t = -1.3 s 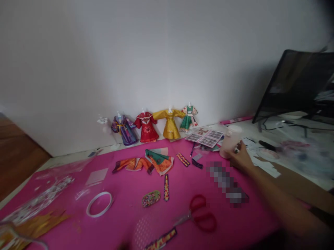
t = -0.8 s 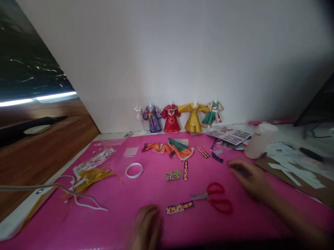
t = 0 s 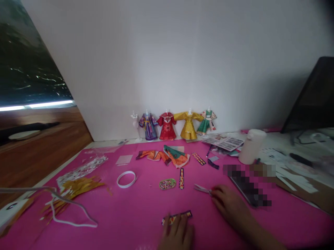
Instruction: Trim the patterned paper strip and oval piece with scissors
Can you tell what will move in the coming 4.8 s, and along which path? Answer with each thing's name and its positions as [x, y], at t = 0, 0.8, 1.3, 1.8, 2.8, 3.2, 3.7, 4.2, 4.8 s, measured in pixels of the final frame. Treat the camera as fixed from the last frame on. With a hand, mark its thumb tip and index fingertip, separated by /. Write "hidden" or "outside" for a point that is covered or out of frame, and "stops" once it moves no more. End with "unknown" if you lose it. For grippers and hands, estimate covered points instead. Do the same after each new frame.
red-handled scissors: [210, 192] [219, 185] stops
dark-bordered patterned paper strip: [177, 217] [191, 205] stops
left hand: [189, 233]/[191, 227] [184, 199]/[185, 192] [191, 206]/[187, 193] [185, 205]/[184, 191] [192, 207]/[189, 193] [191, 204]/[188, 192] stops
right hand: [212, 197]/[211, 194] [185, 182]/[185, 176] [186, 184]/[182, 172] [188, 179]/[187, 169] [200, 181]/[189, 171] [200, 181]/[190, 170] [198, 187]/[186, 178] [194, 186]/[183, 182] [194, 193]/[181, 183]

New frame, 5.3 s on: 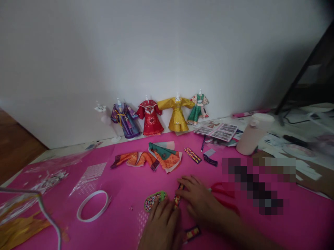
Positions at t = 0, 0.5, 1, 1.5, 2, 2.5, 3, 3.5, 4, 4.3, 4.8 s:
left hand: [179, 227]/[181, 209] [181, 225]/[181, 209] [181, 225]/[181, 208] [182, 228]/[182, 209] [178, 225]/[182, 209] [182, 228]/[182, 212] [192, 234]/[185, 219] [190, 236]/[185, 219] [190, 236]/[185, 218] [188, 236]/[185, 221] [183, 227]/[186, 223]
right hand: [190, 205]/[174, 194] [191, 200]/[177, 188] [188, 207]/[173, 197] [189, 204]/[174, 192] [193, 195]/[180, 186] [194, 197]/[180, 193] [195, 197]/[180, 190] [193, 202]/[177, 200] [192, 206]/[176, 205] [193, 198]/[179, 194] [194, 196]/[180, 193]

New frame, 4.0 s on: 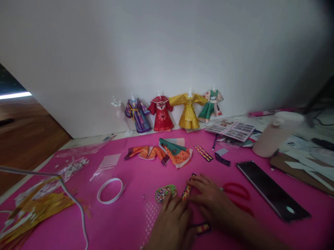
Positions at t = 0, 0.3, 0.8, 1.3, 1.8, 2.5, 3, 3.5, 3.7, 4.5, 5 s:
narrow patterned paper strip: [188, 188] [188, 188] [188, 188] [188, 189] [188, 189] [189, 190] [188, 191] [188, 192] [188, 192] [190, 187] [193, 179]
left hand: [200, 229]/[194, 212] [197, 229]/[194, 214] [193, 220]/[196, 217] [185, 212]/[190, 213] [185, 214]/[192, 217] [186, 216]/[192, 219] [188, 216]/[192, 217] stops
right hand: [201, 202]/[185, 199] [203, 195]/[188, 189] [204, 193]/[189, 188] [203, 192]/[190, 189] [204, 193]/[189, 187] [200, 200]/[185, 196] [202, 203]/[184, 197] [203, 198]/[187, 189] [203, 196]/[187, 187] [199, 188]/[193, 179] [196, 182]/[195, 173]

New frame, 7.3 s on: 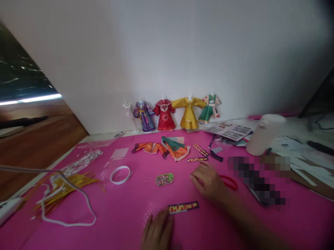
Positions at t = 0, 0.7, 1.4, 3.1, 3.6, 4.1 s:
tiny metallic bead: [146, 181] [146, 181] [146, 181] [176, 248] outside hidden
right hand: [187, 180]/[187, 176] [203, 213]/[192, 208] [202, 209]/[194, 203] outside [185, 248]/outside [185, 246]/outside

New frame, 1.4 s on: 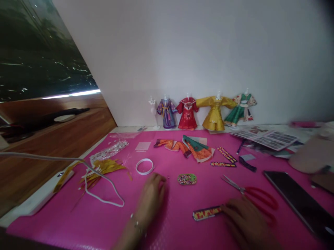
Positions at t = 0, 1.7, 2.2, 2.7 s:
tiny metallic bead: [168, 178] [204, 249] outside hidden
left hand: [164, 184]/[168, 185] outside unknown
right hand: [231, 217]/[222, 209] outside outside outside

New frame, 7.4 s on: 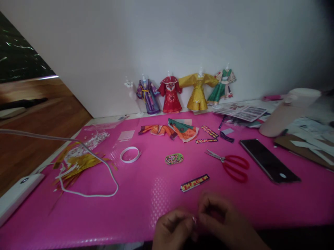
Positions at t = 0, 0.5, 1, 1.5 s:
right hand: [200, 216]/[206, 222] [205, 218]/[208, 226] [202, 219]/[205, 226] [201, 223]/[203, 226]

